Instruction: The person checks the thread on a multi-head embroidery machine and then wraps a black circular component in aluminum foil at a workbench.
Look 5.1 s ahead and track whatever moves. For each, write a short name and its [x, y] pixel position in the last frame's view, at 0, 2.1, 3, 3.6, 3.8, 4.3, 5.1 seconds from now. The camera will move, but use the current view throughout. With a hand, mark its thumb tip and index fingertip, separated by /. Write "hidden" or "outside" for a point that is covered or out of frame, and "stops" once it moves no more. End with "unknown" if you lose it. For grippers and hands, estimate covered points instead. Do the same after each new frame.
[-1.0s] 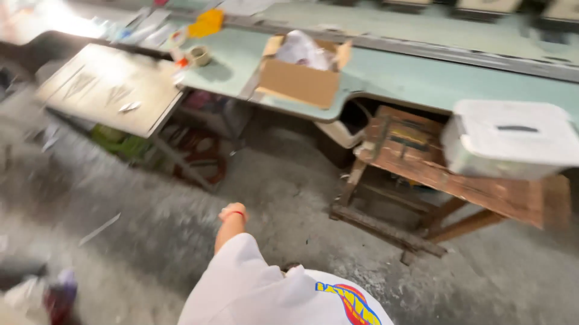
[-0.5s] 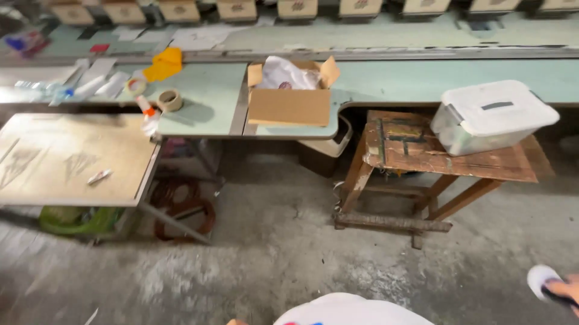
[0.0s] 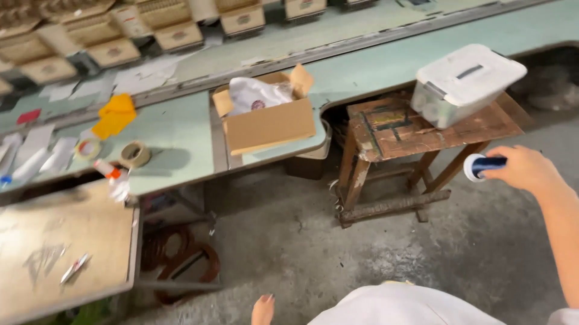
navy blue thread cone: [485, 165] hidden outside outside outside outside outside
left hand: [279, 281]/[280, 281] outside outside outside outside outside outside
right hand: [482, 173]/[488, 160] [402, 129]/[409, 131] outside outside outside outside outside

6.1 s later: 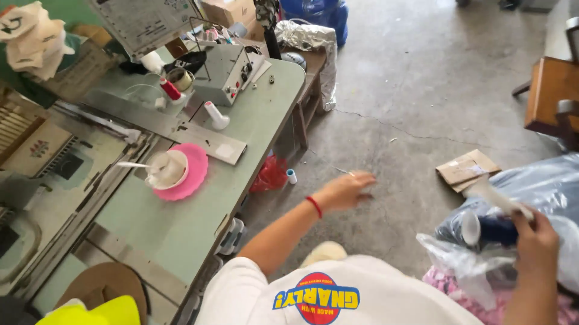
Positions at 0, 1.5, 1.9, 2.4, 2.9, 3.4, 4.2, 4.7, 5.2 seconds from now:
navy blue thread cone: [490, 229] outside outside outside [317, 55] [310, 57] stops
white plastic spool: [498, 199] outside outside stops
left hand: [371, 195]/[375, 179] outside outside outside [320, 56]/[313, 46] [301, 59]/[292, 53] outside [299, 1]/[300, 4] outside
right hand: [512, 208]/[517, 202] outside outside outside [328, 12]/[333, 16] [323, 24]/[327, 28] outside/[268, 3] [262, 2]/[268, 7] unknown

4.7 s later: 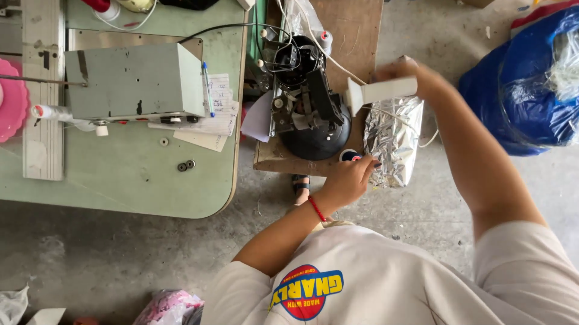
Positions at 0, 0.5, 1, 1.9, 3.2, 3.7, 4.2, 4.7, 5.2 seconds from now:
white plastic spool: [382, 91] [382, 91] [402, 89] [384, 86] stops
left hand: [374, 168]/[375, 166] [391, 183]/[394, 181] [406, 98]/[414, 83] [379, 96]/[390, 81] [379, 87]/[388, 92] [387, 86]/[385, 90] [385, 75]/[392, 77] [376, 91]/[394, 80] [376, 89]/[385, 94]

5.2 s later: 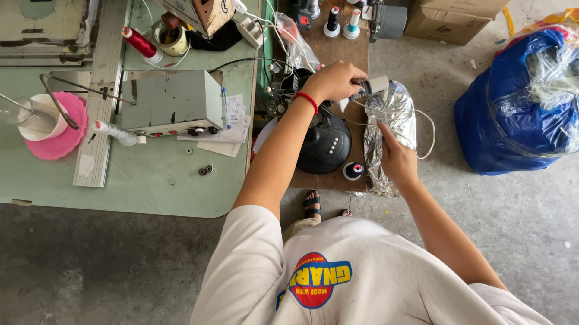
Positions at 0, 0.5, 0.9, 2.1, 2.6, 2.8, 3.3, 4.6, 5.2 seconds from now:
white plastic spool: [366, 88] [366, 87] [366, 87] [356, 88] stops
left hand: [354, 87]/[362, 91] [361, 88]/[366, 80] [361, 82]/[367, 78] [353, 85]/[360, 77] [355, 85]/[363, 77] [355, 85]/[363, 77] [353, 85]/[361, 75] stops
right hand: [387, 142]/[380, 123] [385, 143]/[376, 125] [371, 155]/[361, 140] [371, 147]/[359, 133] [373, 144]/[365, 136] [371, 145]/[362, 137] [371, 142]/[363, 134] [371, 145]/[361, 137] [369, 145]/[359, 138]

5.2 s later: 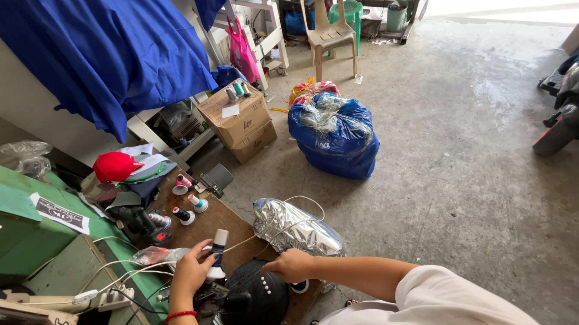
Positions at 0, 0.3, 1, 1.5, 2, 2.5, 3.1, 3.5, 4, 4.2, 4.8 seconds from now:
right hand: [270, 270]/[261, 273] [274, 271]/[264, 274] [271, 267]/[264, 269] [270, 263]/[262, 265] [269, 268]/[260, 269] [270, 269]/[262, 270] [271, 274]/[262, 277] [271, 274]/[261, 277] [276, 269]/[264, 266] [276, 267]/[263, 264] [276, 258]/[263, 257]

